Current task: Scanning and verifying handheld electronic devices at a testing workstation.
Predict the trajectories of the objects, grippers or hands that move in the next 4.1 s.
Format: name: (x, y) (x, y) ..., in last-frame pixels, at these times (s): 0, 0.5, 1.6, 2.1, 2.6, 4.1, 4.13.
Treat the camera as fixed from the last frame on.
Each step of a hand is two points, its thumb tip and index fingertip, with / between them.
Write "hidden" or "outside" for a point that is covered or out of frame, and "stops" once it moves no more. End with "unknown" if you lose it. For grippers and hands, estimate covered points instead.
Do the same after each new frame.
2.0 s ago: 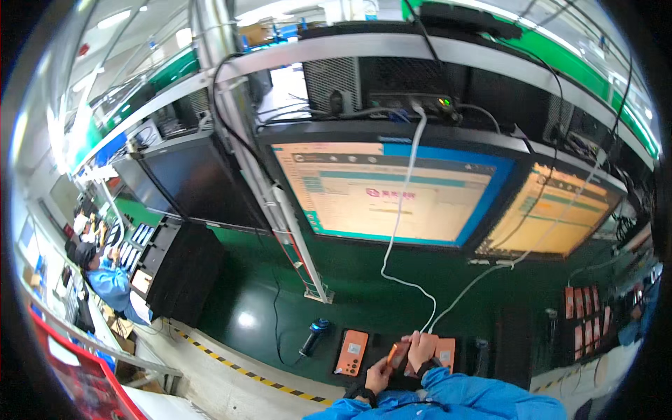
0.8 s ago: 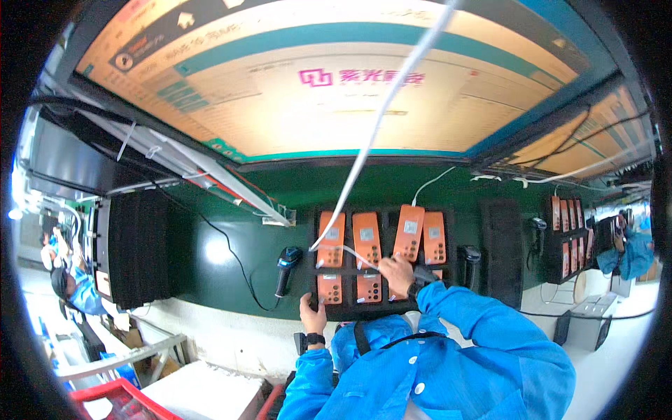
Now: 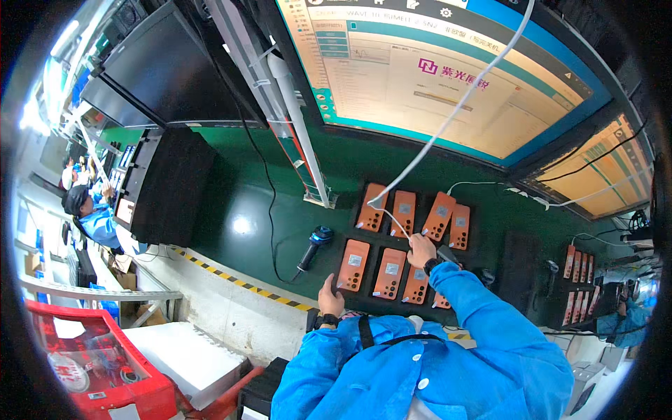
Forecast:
orange phone: (353, 265) (353, 265) (353, 265) (352, 283) (362, 288) (364, 269) (364, 269)
blue and black barcode scanner: (315, 247) (317, 243) (333, 275) (314, 245) stops
white USB cable: (420, 155) (402, 156) (410, 139) (405, 128) (423, 153) (369, 144) (369, 144)
left hand: (337, 293)/(332, 277) (317, 256)/(307, 237) (336, 286)/(330, 286) (355, 276)/(354, 259) (364, 285)/(363, 278) (333, 347)/(329, 346) (330, 355)/(327, 353)
right hand: (411, 250)/(413, 246) (382, 277)/(388, 272) (366, 251)/(364, 252) (371, 261)/(370, 270) (370, 275)/(370, 273) (400, 391)/(400, 389) (401, 392)/(401, 391)

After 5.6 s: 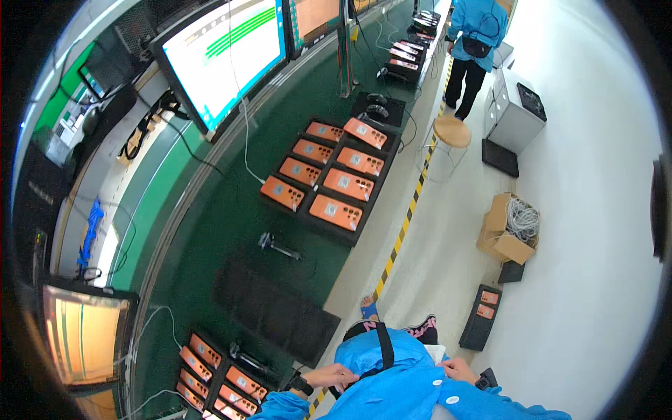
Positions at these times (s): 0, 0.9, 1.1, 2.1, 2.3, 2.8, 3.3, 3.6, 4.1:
orange phone: (282, 192) (282, 192) (282, 192) (304, 203) (298, 202) (260, 164) stops
black tray of orange phones: (306, 162) (306, 162) (306, 162) (306, 162) (306, 162) (320, 167) (277, 139) stops
white USB cable: (246, 121) (246, 121) (246, 121) (278, 114) (289, 102) (304, 73) (293, 74) (291, 82) (269, 100)
left hand: (359, 375)/(353, 388) (357, 245)/(350, 243) (334, 231)/(321, 228) (325, 217)/(313, 227) (326, 218)/(314, 227) (323, 219)/(312, 228) (323, 217)/(312, 227) (321, 222)/(310, 230) (288, 254)/(278, 265)
right hand: (437, 366)/(439, 370) (409, 186)/(410, 191) (374, 174)/(377, 177) (266, 185)/(271, 186) (280, 191)/(276, 192) (321, 167)/(322, 159) (292, 149)/(293, 146) (332, 172)/(334, 169) (346, 208)/(341, 208)

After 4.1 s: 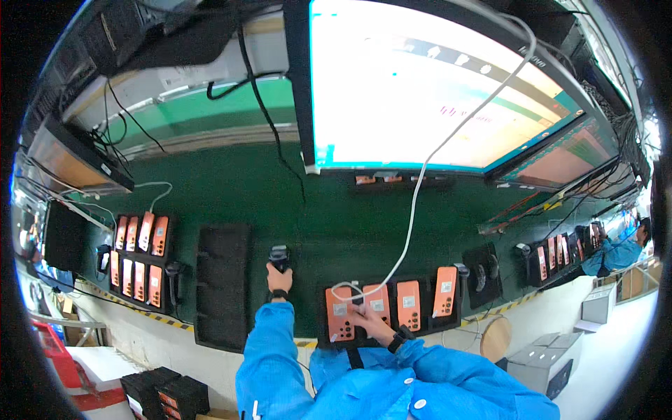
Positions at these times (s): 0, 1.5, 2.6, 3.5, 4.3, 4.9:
orange phone: (339, 313) (339, 313) (347, 329) (334, 298) stops
orange phone: (444, 291) (444, 291) (444, 291) (430, 296) (442, 300) (442, 300)
gray and black barcode scanner: (279, 262) (288, 289) stops
black barcode scanner: (462, 279) (462, 279) (462, 279) (462, 279) (461, 270) (422, 307)
white USB cable: (422, 173) (400, 167) (403, 258) (379, 187) stops
left hand: (285, 271)/(271, 265) (295, 295)/(284, 290) (348, 328)/(345, 320) (348, 330)/(345, 320) (350, 326)/(346, 320) (358, 322)/(353, 319)
right hand: (351, 317)/(351, 309) (333, 303)/(344, 303) (354, 321)/(353, 317) (426, 264)/(424, 265) (454, 275)/(460, 280) (419, 314)/(420, 312)

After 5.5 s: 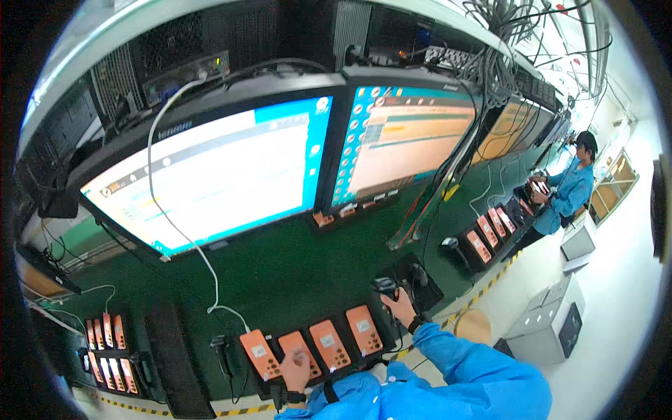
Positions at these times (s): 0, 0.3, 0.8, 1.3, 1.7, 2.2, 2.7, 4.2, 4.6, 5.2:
orange phone: (108, 330) (108, 330) (108, 330) (108, 330) (108, 330) (108, 330) (108, 330) (108, 330) (108, 330) (127, 329)
orange phone: (330, 344) (330, 344) (335, 341) (345, 347) (341, 342) (333, 322) (333, 322) hidden hidden hidden
thin black USB cable: hidden hidden (355, 271) (354, 305) (349, 284) hidden hidden hidden hidden hidden
left hand: (305, 356)/(300, 352) (336, 348)/(325, 342) (332, 338)/(325, 329) (345, 347)/(340, 338) (326, 357)/(319, 351) outside outside (117, 390)/(111, 382) (126, 397)/(114, 380) (122, 397)/(113, 382)
right hand: (381, 299)/(387, 297) (375, 306)/(385, 302) (350, 310)/(347, 316) (350, 335)/(348, 332) (341, 318)/(342, 318) (303, 347)/(299, 333) outside (110, 383)/(113, 381) (121, 331)/(126, 325) (121, 304)/(125, 304)

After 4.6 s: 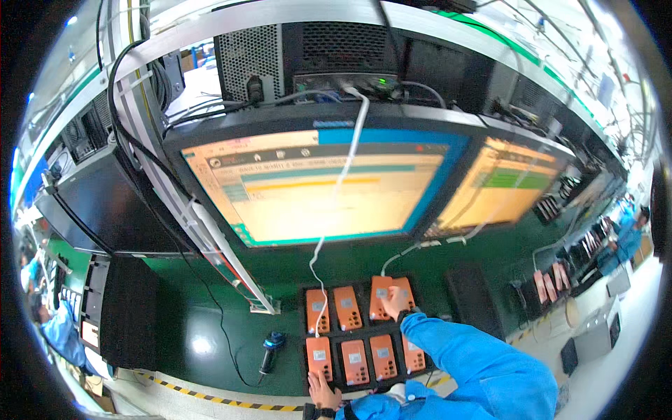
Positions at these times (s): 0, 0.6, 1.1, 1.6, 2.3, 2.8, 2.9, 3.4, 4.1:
orange phone: (346, 308) (346, 308) (346, 308) (343, 281) (404, 248) stops
orange phone: (380, 297) (381, 296) (383, 305) (375, 279) (426, 246) stops
black tray of orange phones: (361, 304) (361, 304) (363, 307) (359, 281) (365, 254) stops
black barcode scanner: hidden hidden hidden hidden (441, 328) (432, 355) (432, 355) (445, 332) (451, 319)
white USB cable: (412, 249) (376, 256) (435, 262) (425, 257) (477, 260) (444, 259) (446, 258) (454, 251) (444, 248)
left hand: (337, 391)/(317, 372) (338, 392)/(323, 374) (336, 394)/(322, 375) (335, 396)/(320, 377) (333, 395)/(320, 374) (333, 394)/(319, 372) (332, 394)/(318, 373) (398, 358)/(397, 350) (415, 342)/(399, 333)
right hand: (380, 298)/(387, 290) (379, 266)/(380, 267) (419, 286)/(427, 287) (415, 265)/(426, 265) (446, 320)/(445, 327) (435, 350)/(438, 359) (433, 352)/(436, 360) (440, 333)/(447, 339) (435, 327)/(428, 332)

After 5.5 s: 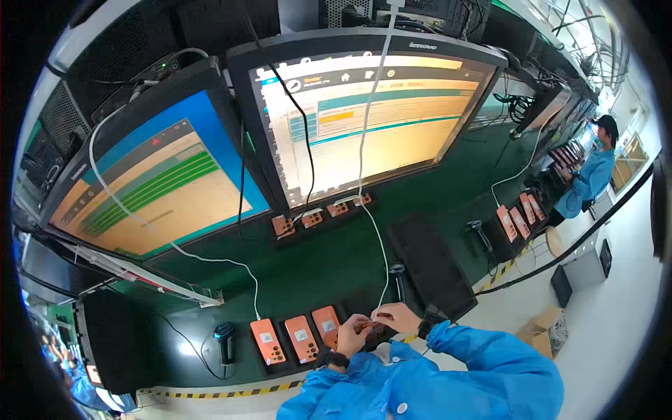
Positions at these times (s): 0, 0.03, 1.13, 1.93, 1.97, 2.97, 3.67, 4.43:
orange phone: (301, 338) (301, 338) (301, 338) (301, 338) (301, 338) (301, 338) (301, 338) (311, 349)
orange phone: (366, 325) (366, 326) (362, 311) stops
blue and black barcode scanner: (224, 341) (224, 341) (224, 341) (224, 341) (224, 341) (292, 349) (232, 343) (223, 346)
white USB cable: (168, 241) (168, 241) (168, 241) (195, 254) (186, 256) (199, 251) (202, 244) (166, 320)
white USB cable: (365, 209) (363, 209) (352, 214) stops
left hand: (367, 328)/(364, 321) (368, 328)/(365, 321) (279, 336)/(277, 333) (252, 346)/(239, 335) (243, 347)/(228, 336) (301, 360)/(290, 355) (243, 350)/(231, 344) (307, 349)/(304, 343)
right hand: (375, 321)/(372, 317) (375, 322)/(372, 318) (302, 323)/(302, 311) (303, 329)/(311, 330) (301, 330)/(310, 331) (303, 326)/(306, 330) (299, 332)/(310, 326) (304, 342)/(305, 339)

